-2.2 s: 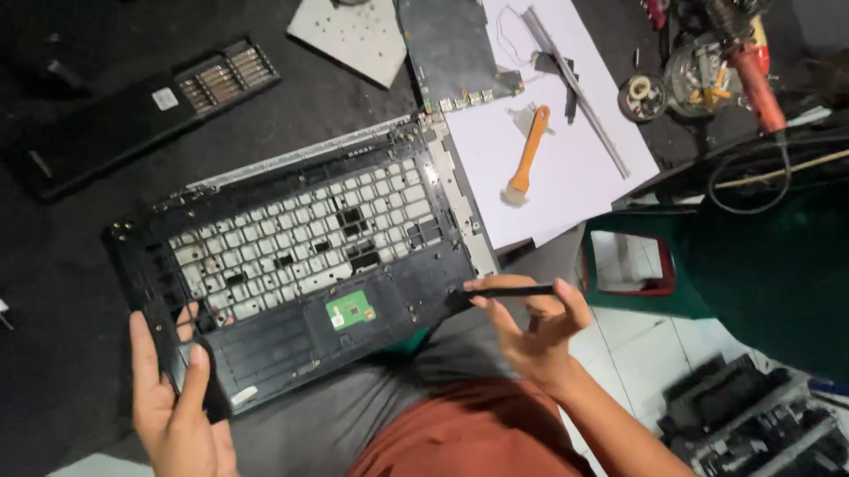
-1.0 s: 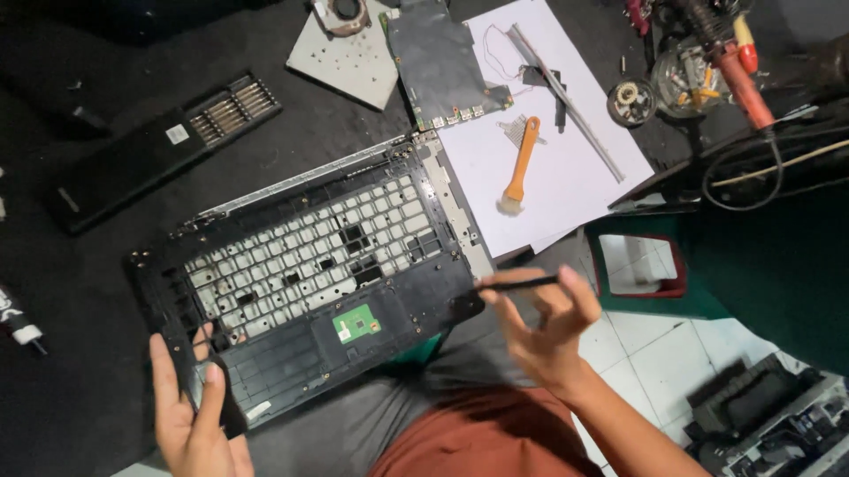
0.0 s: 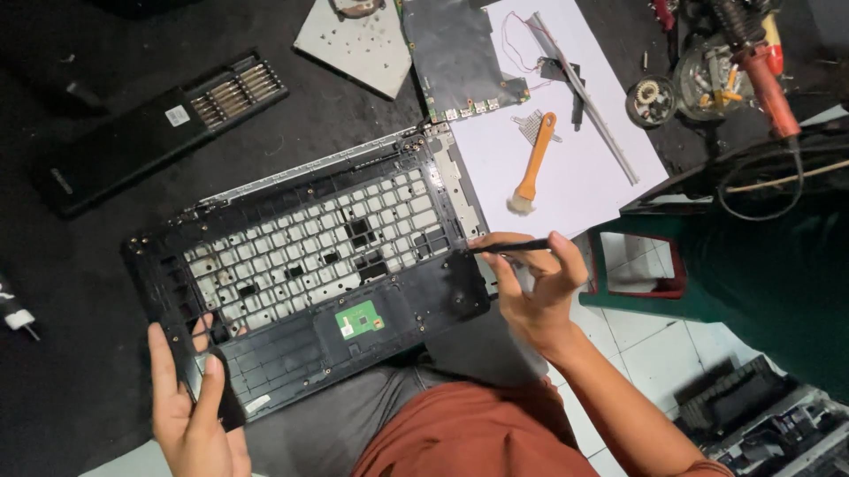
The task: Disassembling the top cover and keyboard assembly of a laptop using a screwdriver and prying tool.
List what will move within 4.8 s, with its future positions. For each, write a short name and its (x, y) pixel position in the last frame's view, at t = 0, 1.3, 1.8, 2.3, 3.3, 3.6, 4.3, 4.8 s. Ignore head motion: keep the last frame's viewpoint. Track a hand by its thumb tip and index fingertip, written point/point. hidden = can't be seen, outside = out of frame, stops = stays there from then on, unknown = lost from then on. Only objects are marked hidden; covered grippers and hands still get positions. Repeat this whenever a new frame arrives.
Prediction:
black laptop top cover with keyboard grid: (309, 274) (311, 276) (316, 279) (310, 280) (330, 287) stops
slim black precision screwdriver: (508, 246) (515, 252) (532, 246) (538, 267) (547, 268) (413, 275) (394, 257) (393, 261)
left hand: (214, 360)/(154, 332) (210, 362)/(153, 332) (212, 366)/(159, 331) (187, 396)/(128, 355) (337, 371)/(318, 331) (407, 367)/(370, 295) stops
right hand: (492, 256)/(543, 242) (484, 258)/(548, 249) (504, 257)/(572, 240) (552, 298)/(504, 273) (539, 294)/(512, 257) (405, 291)/(412, 213) (381, 280)/(396, 210) (380, 284)/(396, 213)

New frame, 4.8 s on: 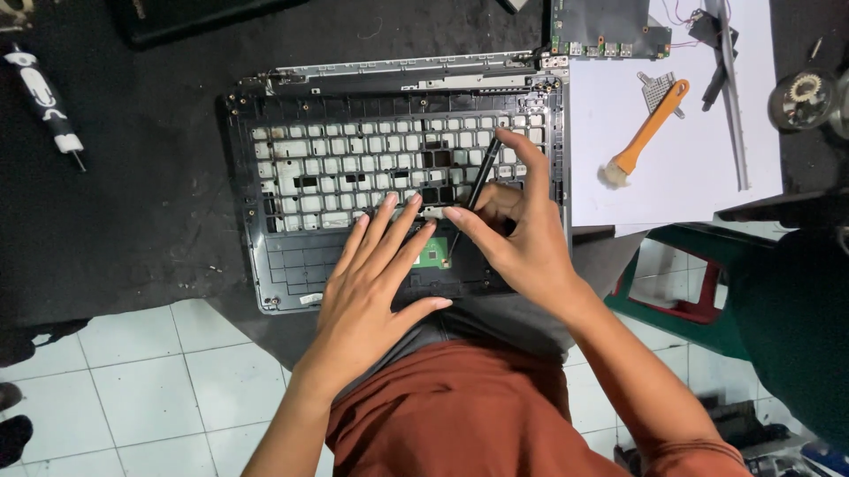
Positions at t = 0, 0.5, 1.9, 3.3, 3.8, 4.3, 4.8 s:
slim black precision screwdriver: (476, 189) (476, 190) (529, 197) (491, 243) (488, 242) stops
left hand: (451, 300)/(435, 218) (450, 301)/(435, 220) (450, 302)/(436, 219) (408, 246)/(388, 164) stops
right hand: (453, 210)/(497, 136) (453, 210)/(496, 138) (494, 210)/(509, 180) (464, 245)/(453, 250) (462, 244)/(449, 256) (460, 246)/(448, 264) (460, 247)/(448, 263)

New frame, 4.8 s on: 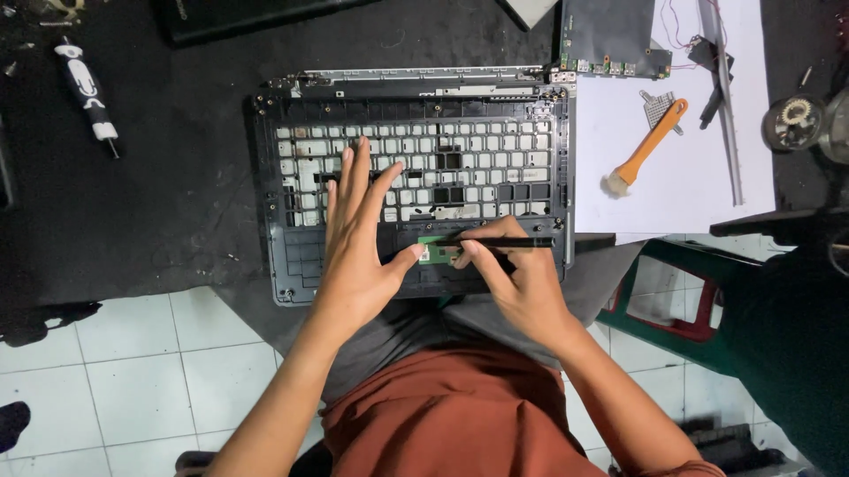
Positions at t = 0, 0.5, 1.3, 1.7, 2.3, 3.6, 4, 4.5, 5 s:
slim black precision screwdriver: (494, 242) (494, 243) (493, 243) (495, 244) (495, 244) (498, 245) (504, 244) (511, 242) (498, 248)
left hand: (418, 243)/(403, 162) (419, 242)/(401, 161) (422, 236)/(402, 160) (424, 242)/(405, 160) (429, 241)/(406, 162) (422, 244)/(416, 171) stops
right hand: (471, 244)/(458, 260) (470, 245)/(459, 257) (467, 246)/(458, 253) (472, 246)/(460, 254) (474, 247)/(460, 252) (472, 244)/(464, 253) (481, 242)/(470, 260) (485, 239)/(476, 256) (472, 246)/(472, 252)

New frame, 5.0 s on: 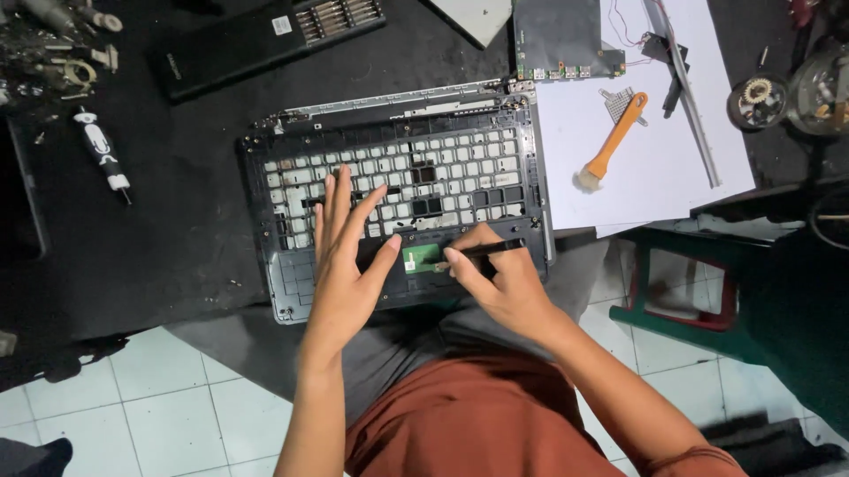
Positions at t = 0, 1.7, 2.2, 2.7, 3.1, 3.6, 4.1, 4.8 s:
black laptop top cover with keyboard grid: (397, 212) (391, 265) (73, 224) (383, 250) (400, 221) (431, 179) (437, 167) (444, 169)
slim black precision screwdriver: (474, 252) (618, 421) (548, 329) (600, 330) (620, 303) (644, 272) (637, 255) (648, 251)
left hand: (399, 240)/(388, 188) (322, 360)/(433, 331) outside/(53, 356) (352, 325)/(336, 264) (377, 308)/(343, 248) (435, 265)/(384, 205) (436, 232)/(403, 198) (407, 227)/(383, 207)
right hand: (449, 252)/(451, 258) (546, 417)/(601, 408) (506, 309)/(534, 326) (542, 324)/(586, 330) (559, 294)/(607, 310) (586, 257)/(631, 277) (582, 249)/(627, 261) (591, 247)/(636, 256)

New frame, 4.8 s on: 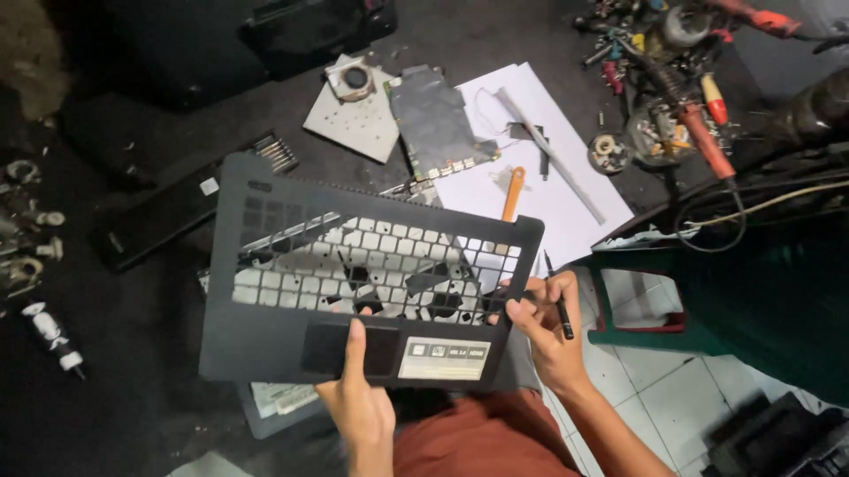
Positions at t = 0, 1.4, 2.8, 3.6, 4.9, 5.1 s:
black laptop top cover with keyboard grid: (371, 274) (407, 274) (479, 271) (455, 282) stops
slim black precision screwdriver: (558, 299) (584, 292) (500, 400) (389, 401) (393, 392) (393, 393)
left hand: (352, 332)/(330, 316) (406, 368)/(338, 310) (352, 338)/(346, 299) (355, 352)/(342, 315) stops
right hand: (513, 307)/(551, 305) (542, 293)/(580, 292) (481, 375)/(454, 351) (385, 413)/(353, 374) (389, 396)/(357, 369) (388, 400)/(356, 372)

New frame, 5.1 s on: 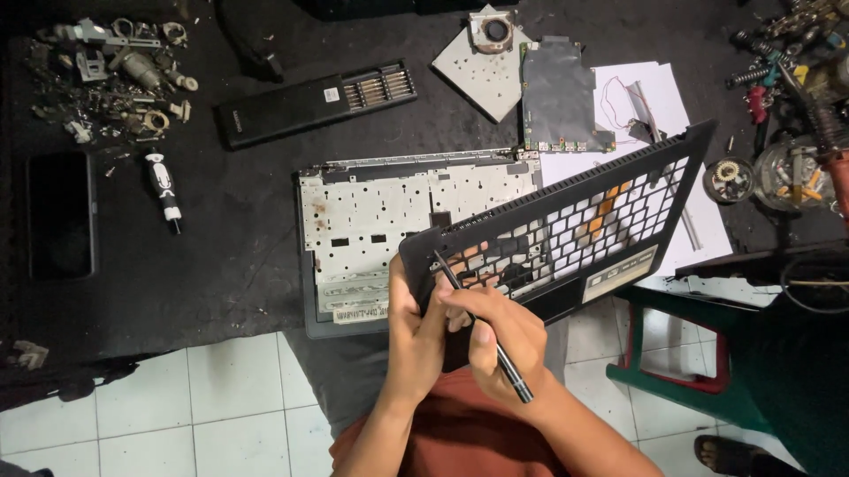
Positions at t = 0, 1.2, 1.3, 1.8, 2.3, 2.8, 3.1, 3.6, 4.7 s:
black laptop top cover with keyboard grid: (560, 244) (538, 236) (539, 235) (545, 239) (552, 246) (543, 238) (547, 241) (547, 242) (439, 307)
slim black precision screwdriver: (483, 323) (495, 324) (492, 322) (479, 315) (474, 311) (481, 312) (473, 309) (473, 310) (665, 299)
left hand: (443, 279)/(435, 247) (428, 265)/(416, 233) (427, 266)/(409, 237) (433, 267)/(427, 233) (441, 270)/(433, 238) (434, 267)/(419, 232) (436, 272)/(416, 234) (432, 265)/(422, 231) (249, 316)/(239, 300)
right hand: (482, 326)/(447, 296) (503, 327)/(461, 299) (499, 325)/(458, 297) (485, 318)/(448, 292) (476, 309)/(442, 286) (482, 314)/(447, 287) (476, 309)/(441, 287) (473, 312)/(441, 288) (612, 297)/(654, 317)

